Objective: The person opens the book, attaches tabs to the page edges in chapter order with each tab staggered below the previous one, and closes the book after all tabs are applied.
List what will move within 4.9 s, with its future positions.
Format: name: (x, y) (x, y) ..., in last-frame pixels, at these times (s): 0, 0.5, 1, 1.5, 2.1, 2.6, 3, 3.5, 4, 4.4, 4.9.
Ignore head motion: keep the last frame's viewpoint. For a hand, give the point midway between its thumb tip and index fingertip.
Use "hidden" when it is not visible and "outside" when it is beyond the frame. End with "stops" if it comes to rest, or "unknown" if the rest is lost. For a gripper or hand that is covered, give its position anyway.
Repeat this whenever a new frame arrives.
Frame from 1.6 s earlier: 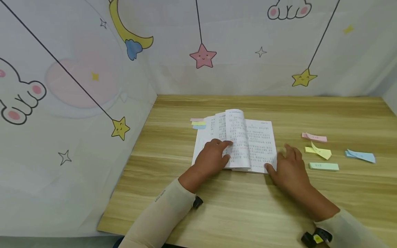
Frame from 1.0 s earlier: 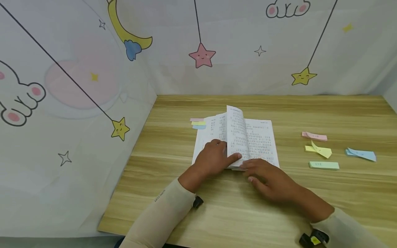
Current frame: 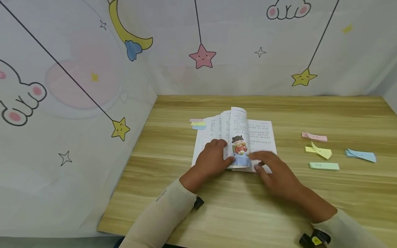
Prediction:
left hand: (226, 149) (228, 151) (228, 152) (229, 151) (223, 146) (226, 151) (231, 153) (236, 166) stops
right hand: (249, 160) (269, 160) (268, 162) (265, 160) (255, 158) (263, 157) (260, 159) (278, 160) (304, 162) (307, 164) (308, 163)

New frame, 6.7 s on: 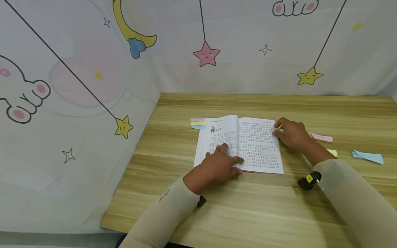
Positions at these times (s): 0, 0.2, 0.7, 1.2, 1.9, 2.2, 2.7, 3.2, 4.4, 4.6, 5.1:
green sticky tab: (279, 129) (278, 129) (280, 131) (281, 133) (286, 134) (286, 134) (261, 113) (232, 119) (204, 128) stops
left hand: (239, 166) (239, 166) (239, 166) (238, 166) (237, 164) (234, 161) (233, 146) (245, 149) (241, 144) (235, 149) (231, 150)
right hand: (270, 129) (269, 130) (269, 133) (270, 145) (273, 163) (272, 163) (262, 153) (247, 152) (248, 161) (247, 163) (268, 158)

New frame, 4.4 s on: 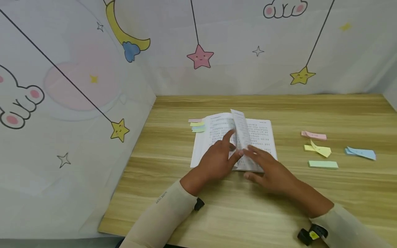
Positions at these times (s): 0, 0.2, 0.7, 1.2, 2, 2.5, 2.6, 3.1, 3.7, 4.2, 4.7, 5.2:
left hand: (236, 144) (230, 149) (226, 150) (239, 146) (240, 149) (243, 151) (243, 152) (237, 151) (220, 146) (245, 147) (215, 148) (226, 153)
right hand: (243, 160) (243, 163) (263, 157) (247, 152) (254, 151) (255, 161) (254, 162) (241, 166) (275, 145) (243, 151) (254, 156) (264, 158)

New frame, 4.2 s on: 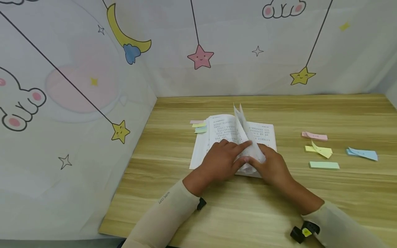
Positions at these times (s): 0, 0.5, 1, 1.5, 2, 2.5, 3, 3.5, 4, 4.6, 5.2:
left hand: (245, 148) (215, 149) (226, 154) (225, 141) (219, 151) (221, 157) (225, 155) (218, 144) (223, 152) (224, 153) (225, 149)
right hand: (243, 152) (254, 157) (264, 158) (244, 162) (266, 163) (267, 162) (260, 158) (260, 157) (268, 163) (270, 160) (240, 175)

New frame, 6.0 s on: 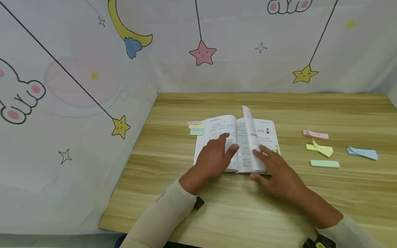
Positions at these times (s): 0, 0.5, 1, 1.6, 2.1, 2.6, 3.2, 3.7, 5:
pink sticky tab: (316, 134) (316, 134) (316, 134) (316, 134) (308, 132) (306, 132) (311, 129) (287, 138) (275, 135)
left hand: (229, 141) (225, 145) (220, 146) (239, 168) stops
right hand: (250, 163) (264, 158) (264, 161) (264, 161) (303, 129) (299, 131) (300, 131) (277, 139) (267, 136)

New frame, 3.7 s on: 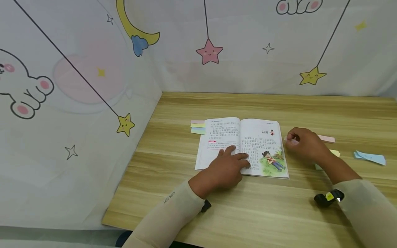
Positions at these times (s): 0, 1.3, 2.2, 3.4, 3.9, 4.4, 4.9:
pink sticky tab: (293, 141) (280, 137) (280, 138) (289, 143) (270, 112) (200, 131) (198, 137)
right hand: (282, 141) (272, 137) (271, 139) (278, 172) (247, 172) (270, 166) (260, 162)

